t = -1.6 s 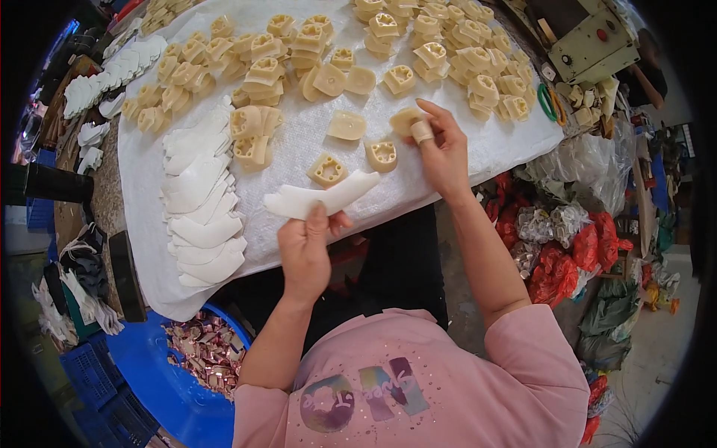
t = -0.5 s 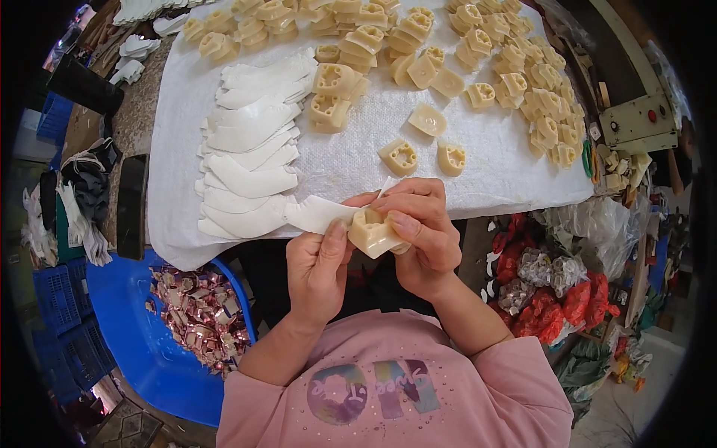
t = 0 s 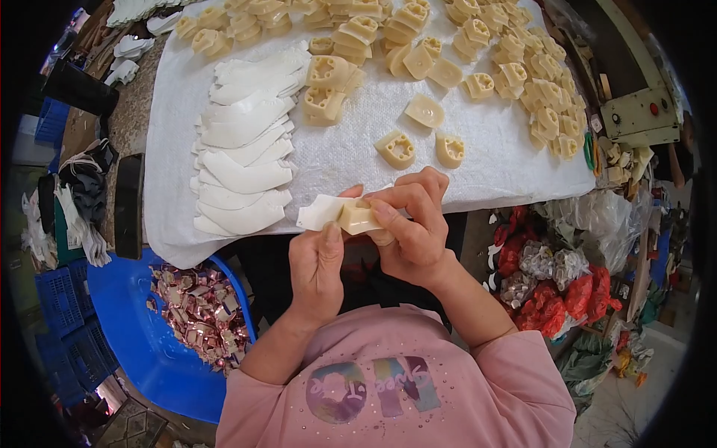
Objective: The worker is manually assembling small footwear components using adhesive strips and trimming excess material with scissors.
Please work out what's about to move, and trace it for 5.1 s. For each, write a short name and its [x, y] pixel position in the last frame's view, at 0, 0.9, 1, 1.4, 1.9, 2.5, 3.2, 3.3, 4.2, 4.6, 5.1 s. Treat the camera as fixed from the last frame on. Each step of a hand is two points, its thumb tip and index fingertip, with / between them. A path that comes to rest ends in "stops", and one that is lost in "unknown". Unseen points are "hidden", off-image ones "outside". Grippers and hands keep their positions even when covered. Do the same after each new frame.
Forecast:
beige plastic heel block: [361, 217] [355, 217] [356, 227] [356, 245] [337, 218] [368, 239] [361, 228] [360, 231] [366, 222] [375, 227] [379, 222]
white-backed metallic pink strip: [332, 212] [346, 214] [348, 224] [352, 237] [345, 208] [378, 226] [367, 225] [373, 226] [368, 227] [374, 229] [366, 226]
left hand: [323, 223]/[345, 198] [337, 230]/[339, 210] [340, 233]/[341, 207] [361, 237]/[347, 238] [333, 234]/[331, 231] [357, 253]/[358, 251] [350, 240]/[349, 243] [348, 240]/[340, 243] [368, 229]/[362, 219] [376, 233]/[368, 222] [369, 262]/[368, 234]
right hand: [367, 225]/[372, 209] [367, 230]/[366, 218] [368, 237]/[364, 224] [372, 252]/[361, 245] [362, 254]/[357, 232] [405, 225]/[385, 216] [390, 225]/[368, 217] [399, 208]/[377, 198] [378, 225]/[374, 211] [382, 224]/[382, 217] [385, 240]/[385, 182]

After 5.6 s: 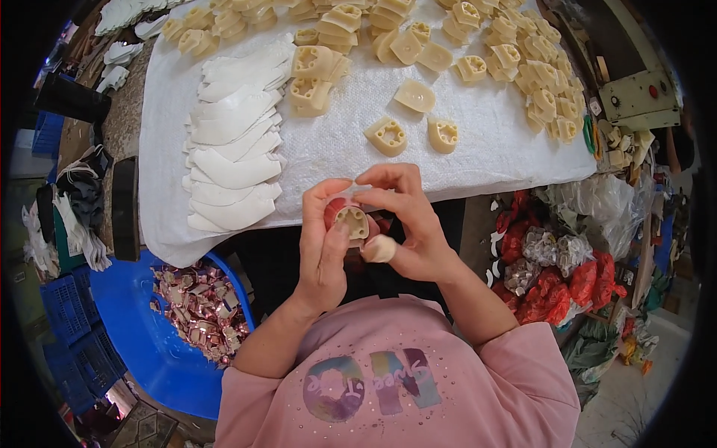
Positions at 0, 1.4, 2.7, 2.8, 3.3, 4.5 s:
beige plastic heel block: [351, 223] [351, 215] [362, 207] [362, 208] [363, 227] [352, 216]
white-backed metallic pink strip: [337, 212] [336, 217] [362, 210] [362, 211] [358, 235] [357, 212]
left hand: [345, 223]/[344, 180] [304, 218]/[331, 155] [379, 250]/[333, 170] [375, 243]/[334, 174] [359, 241]/[357, 205] [372, 216]/[336, 205]
right hand: [361, 230]/[358, 196] [387, 199]/[345, 179] [363, 216]/[364, 204] [368, 214]/[367, 201] [370, 215]/[374, 207] [380, 195]/[350, 190]

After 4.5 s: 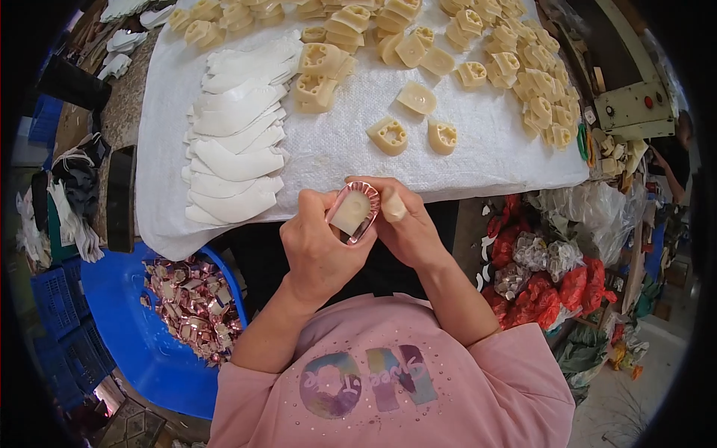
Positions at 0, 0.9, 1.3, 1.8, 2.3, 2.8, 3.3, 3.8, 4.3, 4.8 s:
beige plastic heel block: [353, 212] [188, 269] hidden hidden hidden hidden hidden hidden hidden hidden
white-backed metallic pink strip: [358, 208] [192, 264] hidden hidden hidden hidden hidden hidden hidden hidden
beige plastic heel block: [388, 136] [388, 136] [388, 136] [388, 136] [388, 136] [388, 136] [388, 136] [385, 137] [396, 149] [364, 217]
white-backed metallic pink strip: [234, 165] [234, 165] [234, 165] [234, 165] [234, 165] [234, 165] [236, 159] [288, 176] [306, 181] [322, 196]
left hand: [372, 213]/[338, 201] [201, 266]/[174, 259] [189, 272]/[162, 258] [245, 216]/[240, 199] [240, 219]/[231, 198] [213, 195]/[203, 176] [228, 166]/[217, 159] [245, 176]/[269, 155] [285, 186]/[305, 168] [324, 201]/[348, 179]
right hand: [381, 192]/[351, 186] [308, 186]/[284, 168] [301, 160]/[277, 148] [297, 160]/[278, 153] [290, 160]/[273, 156] [292, 157]/[267, 146] [298, 158]/[270, 144] [382, 152]/[388, 134] [405, 165]/[400, 135] [372, 210]/[380, 194]

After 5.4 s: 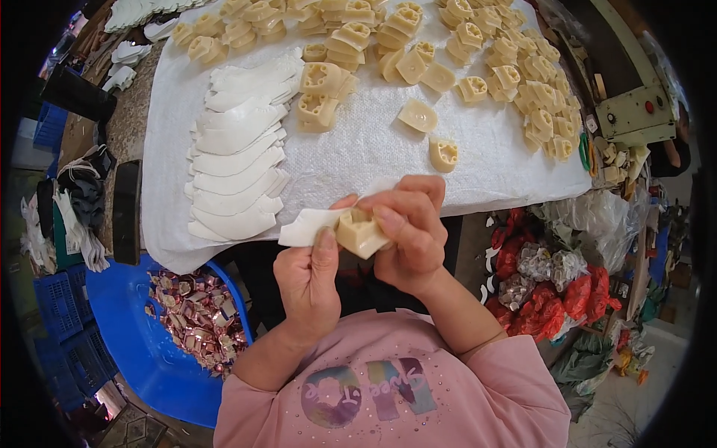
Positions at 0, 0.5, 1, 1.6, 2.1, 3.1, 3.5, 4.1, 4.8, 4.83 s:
beige plastic heel block: [362, 232] [350, 218] [355, 215] [359, 239] [327, 219] [364, 232] [379, 246] [366, 221] [373, 232] [376, 232]
white-backed metallic pink strip: [326, 224] [335, 218] [344, 215] [352, 229] [349, 195] [371, 228] [384, 239] [369, 228] [359, 234] [362, 234]
left hand: [320, 226]/[346, 198] [328, 223]/[334, 211] [340, 230]/[343, 206] [365, 233]/[351, 234] [326, 236]/[324, 234] [353, 242]/[351, 246] [365, 256]/[363, 262] [364, 231]/[359, 221] [375, 257]/[371, 250] [376, 260]/[374, 255]
right hand: [372, 220]/[377, 209] [366, 236]/[371, 231] [370, 228]/[368, 217] [367, 256]/[365, 249] [365, 267]/[370, 236] [386, 226]/[373, 225] [376, 249]/[364, 216] [374, 224]/[372, 213] [383, 239]/[367, 196] [380, 242]/[364, 198]

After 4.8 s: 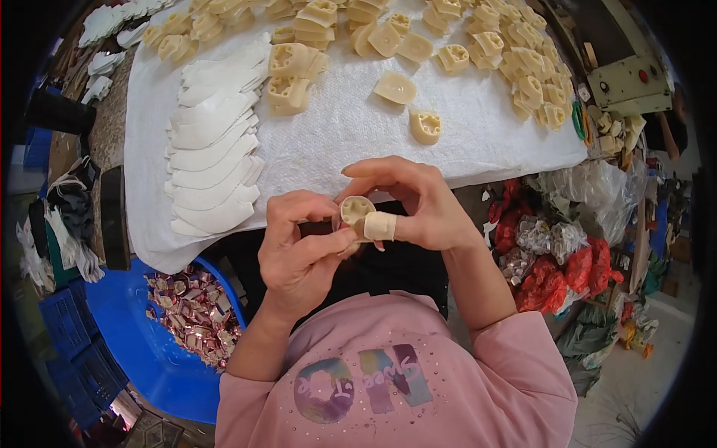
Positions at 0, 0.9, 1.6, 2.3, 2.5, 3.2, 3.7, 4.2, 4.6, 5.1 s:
beige plastic heel block: [357, 213] [358, 241] [341, 219] [338, 211] [343, 207] [347, 221] [339, 211] [321, 205] [223, 247] [165, 301]
white-backed metallic pink strip: [344, 216] [344, 231] [331, 212] [337, 211] [339, 222] [351, 215] [344, 207] [326, 200] [226, 240] [165, 298]
left hand: [360, 243]/[356, 237] [335, 247]/[338, 178] [329, 215]/[330, 170] [361, 243]/[315, 162] [362, 227]/[334, 181] [367, 222]/[334, 193] [362, 206]/[324, 195] [346, 199]/[306, 186] [240, 236]/[205, 232] [172, 288]/[145, 284]
right hand: [362, 223]/[343, 178] [340, 219]/[339, 230] [350, 221]/[327, 192] [338, 210]/[346, 196] [365, 186]/[356, 192] [367, 197]/[350, 196] [368, 184]/[335, 180] [360, 177]/[333, 170] [314, 207]/[298, 179] [265, 223]/[244, 206]

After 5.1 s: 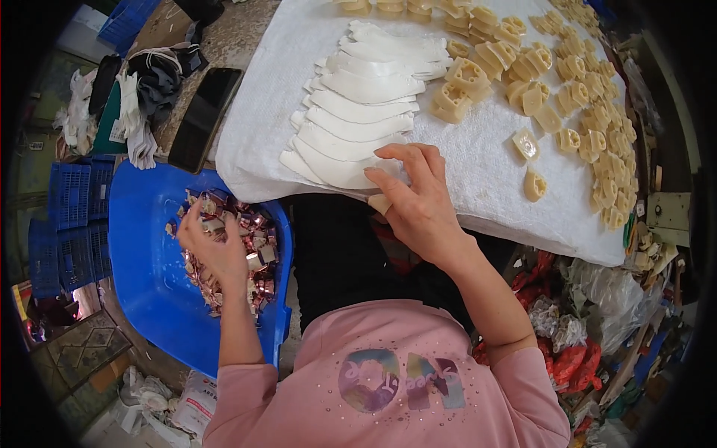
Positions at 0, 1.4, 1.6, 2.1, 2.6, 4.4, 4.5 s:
white-backed metallic pink strip: [370, 85] [374, 70] [375, 78] [400, 96] [451, 113] [475, 146] [475, 146]
white-backed metallic pink strip: hidden hidden hidden [393, 109] [403, 123] [361, 112] [360, 111]
left hand: [226, 217]/[199, 200] [356, 144]/[354, 121] [356, 146]/[353, 123] [355, 145]/[359, 109] [339, 141]/[365, 114] [358, 170]/[387, 139] [355, 172]/[383, 142]
right hand: [378, 200]/[372, 176] [403, 94]/[392, 83] [421, 100]/[406, 90] [428, 134]/[444, 122] [501, 141]/[503, 128] [480, 179]/[489, 151] [480, 180]/[488, 152]

